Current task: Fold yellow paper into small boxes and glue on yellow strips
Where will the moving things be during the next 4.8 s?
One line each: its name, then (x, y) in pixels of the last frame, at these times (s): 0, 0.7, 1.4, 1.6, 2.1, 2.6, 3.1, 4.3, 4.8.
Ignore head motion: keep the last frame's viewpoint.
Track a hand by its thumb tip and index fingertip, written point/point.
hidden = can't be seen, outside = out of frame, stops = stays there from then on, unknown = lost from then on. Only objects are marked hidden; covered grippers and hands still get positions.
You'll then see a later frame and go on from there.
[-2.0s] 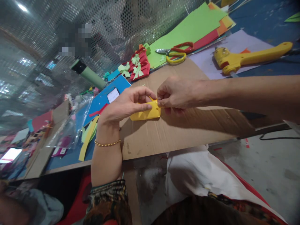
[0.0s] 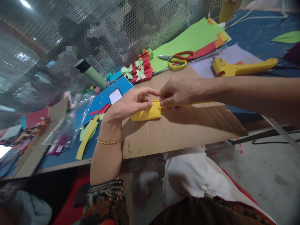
folded yellow paper box: (148, 112) (148, 114) (148, 113) (148, 115) (148, 117) (149, 114) (151, 116) (148, 119) (153, 117)
yellow paper strip: (192, 104) (169, 107) (167, 106) (167, 107) (182, 105) (166, 101) (183, 93) (182, 96) (171, 105)
left hand: (154, 108)/(160, 98) (161, 107)/(162, 101) (162, 104)/(164, 97) (159, 108)/(165, 97) (161, 108)/(168, 99) (155, 102)/(164, 88) (157, 104)/(167, 93) (158, 105)/(167, 93) (158, 106)/(168, 93)
right hand: (160, 106)/(166, 109) (157, 109)/(163, 109) (159, 107)/(164, 110) (158, 108)/(163, 111) (164, 93)/(173, 98) (169, 105)/(171, 107) (167, 115)/(170, 111) (151, 122)/(155, 115) (175, 107)/(177, 107)

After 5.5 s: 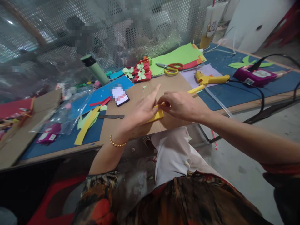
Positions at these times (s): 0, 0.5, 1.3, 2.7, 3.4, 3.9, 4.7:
folded yellow paper box: (155, 116) (149, 112) (155, 121) (161, 127) (168, 135) (169, 133) (167, 132)
yellow paper strip: (191, 91) (200, 95) (186, 93) (179, 77) (196, 77) (213, 124) (178, 151)
left hand: (158, 107)/(160, 84) (141, 94)/(142, 99) (153, 114)/(153, 119) (165, 117)/(162, 116) (174, 118)/(166, 123) (172, 116)/(172, 121) (167, 113)/(163, 121)
right hand: (163, 105)/(160, 105) (164, 106)/(162, 108) (167, 110)/(165, 111) (168, 100)/(171, 104) (170, 116)/(177, 114) (179, 114)/(174, 116) (175, 123)/(169, 121)

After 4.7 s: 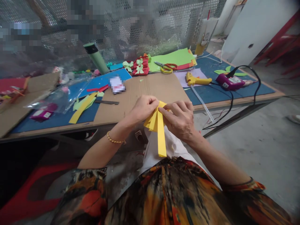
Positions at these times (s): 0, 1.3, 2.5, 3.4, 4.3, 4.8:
folded yellow paper box: (154, 119) (156, 119) (165, 121) (157, 100) (148, 88) (151, 87)
yellow paper strip: (161, 134) (153, 137) (156, 148) (170, 118) (175, 86) (178, 92)
left hand: (156, 103)/(152, 108) (161, 102)/(155, 109) (172, 105)/(168, 102) (154, 94)/(150, 96) (143, 84)/(139, 88) (146, 82)/(141, 88)
right hand: (161, 112)/(157, 110) (164, 115)/(157, 110) (166, 107)/(171, 107) (178, 99)/(178, 107) (156, 92)/(161, 96) (162, 87)/(165, 95)

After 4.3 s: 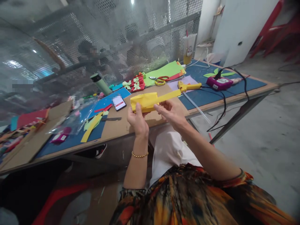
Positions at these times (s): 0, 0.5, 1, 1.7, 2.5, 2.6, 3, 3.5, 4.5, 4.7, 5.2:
folded yellow paper box: (144, 102) (146, 101) (149, 101) (150, 102) (155, 107) (159, 108) (163, 110) (162, 111) (143, 96) (146, 97) (145, 98)
yellow paper strip: (166, 97) (170, 101) (171, 101) (171, 102) (168, 86) (175, 87) (183, 90) (181, 93) (142, 68) (149, 74) (151, 74)
red and yellow handled scissors: (159, 80) (159, 80) (159, 80) (159, 80) (159, 80) (159, 80) (159, 80) (159, 80) (159, 80) (158, 80) (164, 74)
left hand: (139, 99)/(137, 103) (141, 98)/(139, 103) (144, 106)/(134, 100) (156, 104)/(159, 106) (157, 101)/(155, 101) (160, 102)/(160, 103) (165, 104)/(165, 105) (165, 106)/(163, 106) (147, 88)/(144, 89) (149, 90)/(145, 91) (149, 93)/(146, 93)
right hand: (149, 105)/(156, 107) (153, 101)/(159, 106) (156, 100)/(162, 105) (156, 102)/(161, 107) (165, 94)/(167, 96) (163, 95)/(166, 99) (166, 100)/(171, 102) (167, 103)/(168, 106) (183, 82)/(183, 88) (161, 80)/(161, 81) (161, 78)/(164, 79)

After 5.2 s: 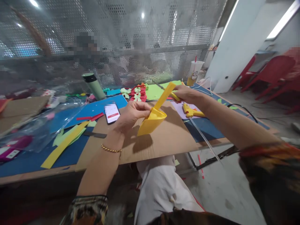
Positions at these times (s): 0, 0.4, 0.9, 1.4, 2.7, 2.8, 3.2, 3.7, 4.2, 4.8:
folded yellow paper box: (151, 122) (160, 139) (164, 144) (165, 147) (156, 131) (154, 125) (158, 121) (160, 126) (162, 133) (162, 132)
yellow paper strip: (165, 96) (182, 107) (188, 117) (194, 122) hidden hidden hidden hidden hidden hidden
red and yellow handled scissors: (172, 94) (228, 158) (217, 165) (209, 162) (190, 133) (182, 123) (172, 128) (175, 126) stops
left hand: (158, 117)/(152, 114) (171, 130)/(163, 127) (171, 135)/(167, 135) (173, 139)/(170, 139) (162, 124)/(159, 122) (159, 121)/(156, 119) (163, 118)/(158, 116) (166, 123)/(160, 121) (169, 125)/(163, 126) (166, 126)/(163, 126)
right hand: (168, 98)/(170, 99) (225, 166)/(207, 145) (200, 173)/(197, 155) (195, 168)/(192, 154) (172, 133)/(183, 132) (168, 123)/(176, 125) (166, 121)/(169, 119) (165, 119)/(165, 122) (167, 122)/(168, 127) (169, 122)/(168, 125)

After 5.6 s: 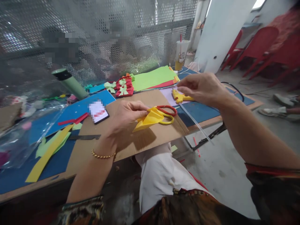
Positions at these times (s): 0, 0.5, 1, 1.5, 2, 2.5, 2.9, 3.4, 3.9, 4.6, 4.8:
yellow hot glue gun: (182, 97) (181, 97) (185, 90) (183, 114) (181, 115) (183, 114) (181, 113) (183, 114) (196, 99) hidden hidden
left hand: (153, 113)/(151, 113) (154, 111)/(148, 112) (151, 108)/(147, 107) (151, 107)/(148, 108) (153, 106)/(149, 109) (153, 107)/(150, 109) (154, 107)/(150, 110) (153, 107)/(150, 109) (151, 108)/(148, 110) (156, 115)/(151, 115) (156, 115)/(153, 116)
right hand: (178, 91)/(175, 91) (187, 96)/(186, 97) (188, 98)/(184, 91) (179, 120)/(179, 117) (178, 120)/(179, 119) (180, 120)/(183, 120) (179, 119)/(184, 121) (182, 119)/(186, 121) (188, 108)/(189, 105) (158, 104)/(160, 108) (149, 110)/(155, 112)

